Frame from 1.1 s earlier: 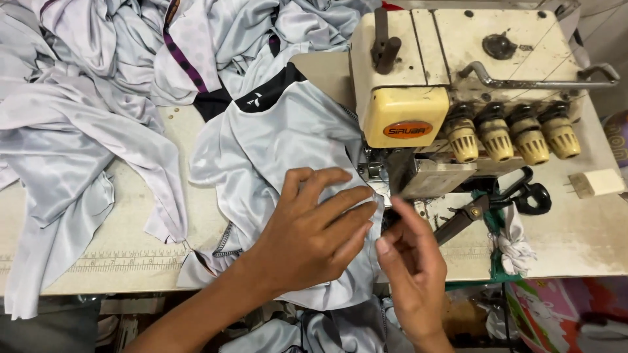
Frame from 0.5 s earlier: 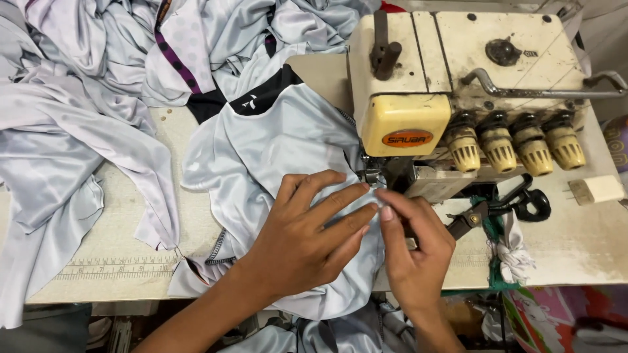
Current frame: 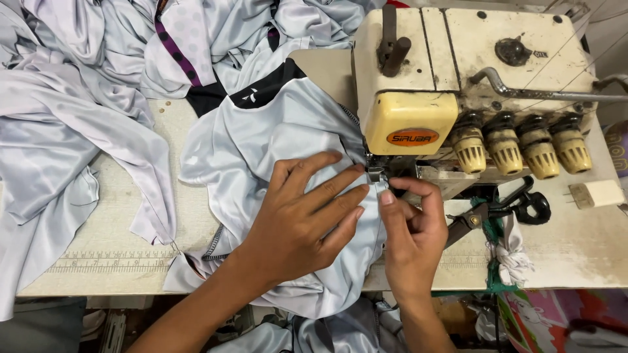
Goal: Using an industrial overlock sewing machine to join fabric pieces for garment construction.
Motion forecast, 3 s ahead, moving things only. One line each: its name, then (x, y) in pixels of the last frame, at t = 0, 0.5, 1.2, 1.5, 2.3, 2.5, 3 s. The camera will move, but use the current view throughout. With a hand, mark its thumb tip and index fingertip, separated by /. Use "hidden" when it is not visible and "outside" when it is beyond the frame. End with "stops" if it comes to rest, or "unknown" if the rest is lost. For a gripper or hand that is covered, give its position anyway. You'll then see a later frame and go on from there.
light blue-gray jersey with black trim: (283, 176) (279, 176) (280, 179) (279, 178) (283, 179) (289, 183) (271, 216)
left hand: (362, 204)/(364, 188) (359, 209)/(364, 194) (358, 209)/(366, 191) (356, 205)/(365, 187) (352, 187)/(360, 164) (328, 155)/(321, 123) (240, 157)/(226, 129)
right hand: (385, 195)/(392, 187) (379, 214)/(381, 199) (380, 213)/(375, 202) (379, 211)/(376, 199) (374, 228)/(395, 205) (371, 242)/(387, 221) (365, 293)/(352, 267)

